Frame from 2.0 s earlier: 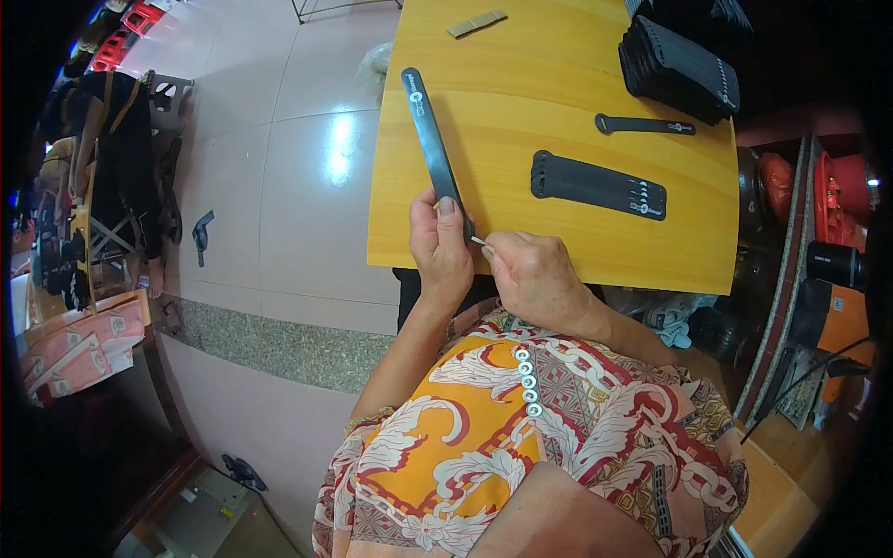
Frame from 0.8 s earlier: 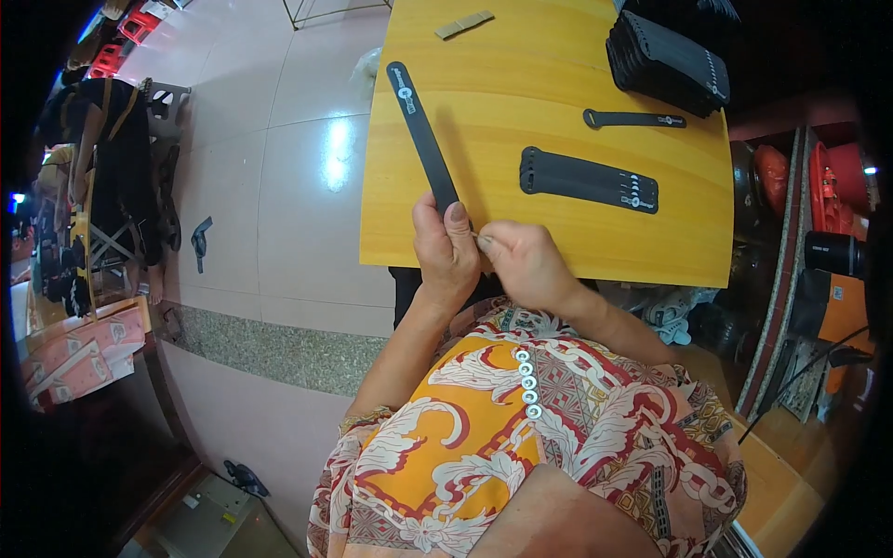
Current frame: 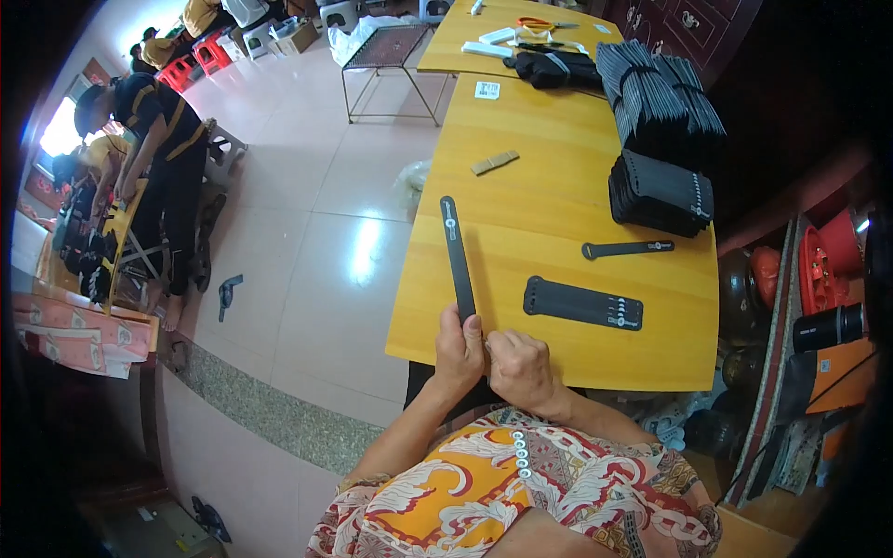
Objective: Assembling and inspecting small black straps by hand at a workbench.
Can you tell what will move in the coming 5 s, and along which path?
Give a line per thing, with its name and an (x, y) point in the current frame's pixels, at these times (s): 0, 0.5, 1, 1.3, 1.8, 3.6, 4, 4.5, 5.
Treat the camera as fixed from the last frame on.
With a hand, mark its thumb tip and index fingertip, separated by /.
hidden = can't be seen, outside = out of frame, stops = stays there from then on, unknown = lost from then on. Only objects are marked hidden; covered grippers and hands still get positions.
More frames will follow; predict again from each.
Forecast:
bunch of black straps with white logo: (459, 268) (475, 267) (504, 272) (457, 265) (445, 262) (462, 292) (463, 293) (448, 286) (445, 287)
left hand: (475, 316)/(468, 305) (474, 313)/(475, 307) (483, 324)/(489, 325) (473, 295)/(482, 317) (464, 299)/(477, 321) (471, 357)/(464, 337) (465, 356)/(459, 335) (455, 348)/(442, 342) (445, 345)/(444, 347)
right hand: (492, 348)/(496, 351) (496, 334)/(499, 336) (497, 349)/(500, 349) (493, 349)/(495, 346) (486, 361)/(490, 364) (482, 345)/(471, 345) (476, 345)/(463, 344) (466, 341)/(452, 335) (459, 345)/(444, 335)

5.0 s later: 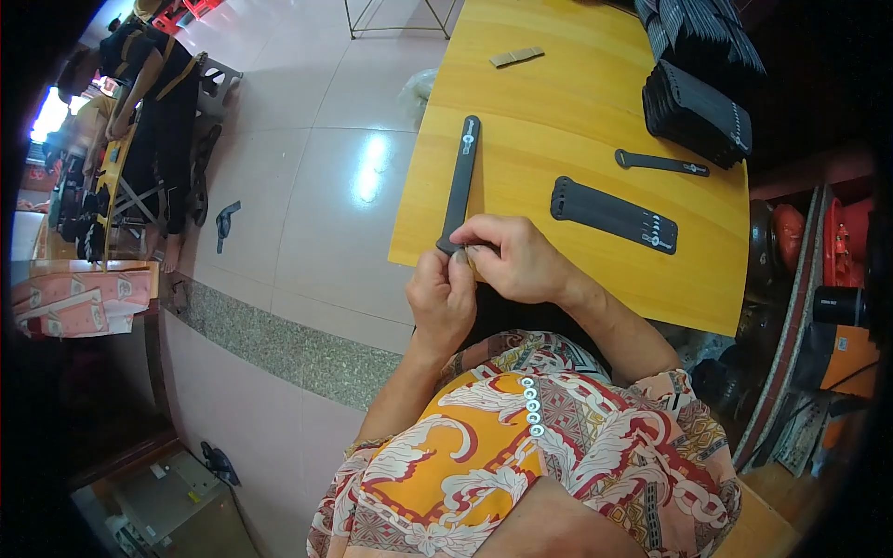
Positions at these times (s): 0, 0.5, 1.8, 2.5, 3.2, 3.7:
bunch of black straps with white logo: (459, 184) (459, 147) (454, 168) (463, 157) (481, 164) (485, 203)
left hand: (458, 253)/(457, 256) (475, 257)/(479, 260) (446, 228)/(454, 238) (434, 214)/(442, 224) (452, 211)/(456, 233) (475, 241)/(483, 250)
right hand: (476, 252)/(458, 240) (490, 188)/(479, 184) (461, 226)/(455, 220) (442, 211)/(452, 200) (458, 215)/(463, 198) (496, 152)/(488, 150)

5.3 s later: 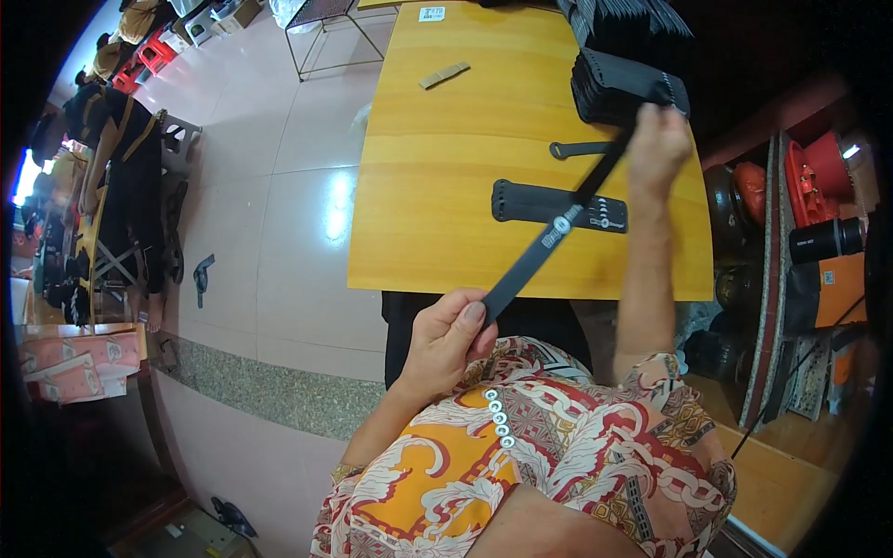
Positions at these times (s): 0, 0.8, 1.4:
bunch of black straps with white logo: (519, 275) (424, 174) (402, 179)
left hand: (473, 303)/(495, 300) (400, 197)/(421, 197) (393, 206)/(416, 200)
right hand: (646, 106)/(644, 118) (592, 180)/(588, 172) (578, 142)/(582, 134)

